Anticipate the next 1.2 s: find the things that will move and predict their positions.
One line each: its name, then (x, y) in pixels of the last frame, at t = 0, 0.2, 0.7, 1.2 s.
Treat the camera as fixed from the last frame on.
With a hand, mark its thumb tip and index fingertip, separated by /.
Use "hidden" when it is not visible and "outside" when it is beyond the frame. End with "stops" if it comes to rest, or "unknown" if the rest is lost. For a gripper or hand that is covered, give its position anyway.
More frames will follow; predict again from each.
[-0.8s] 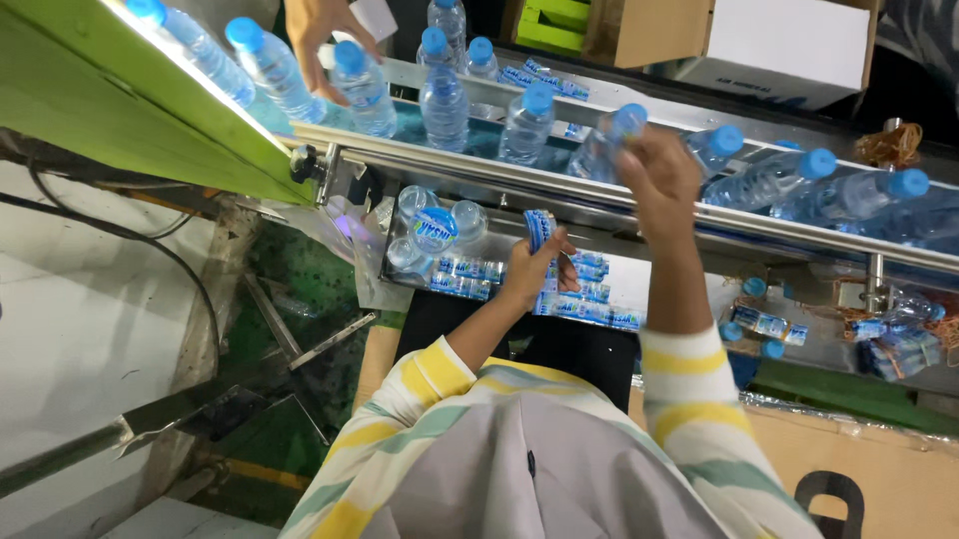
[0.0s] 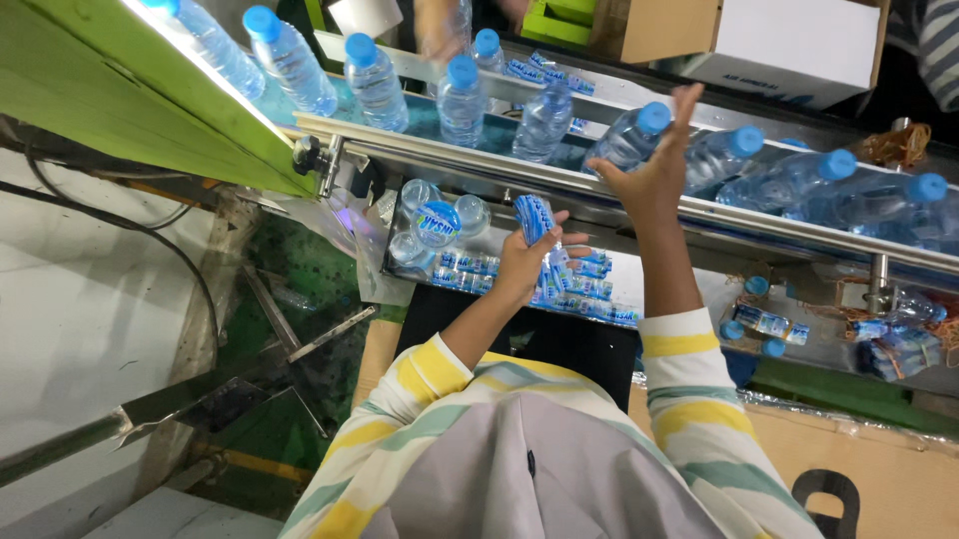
bundle of blue bottle labels: (541, 237) (538, 234) (519, 222) (550, 233)
left hand: (560, 229)/(568, 214) (558, 227)/(566, 213) (528, 204)/(547, 200) (570, 230)/(580, 232)
right hand: (590, 157)/(698, 93) (632, 159)/(715, 126) (582, 284)/(621, 232) (585, 314)/(587, 235)

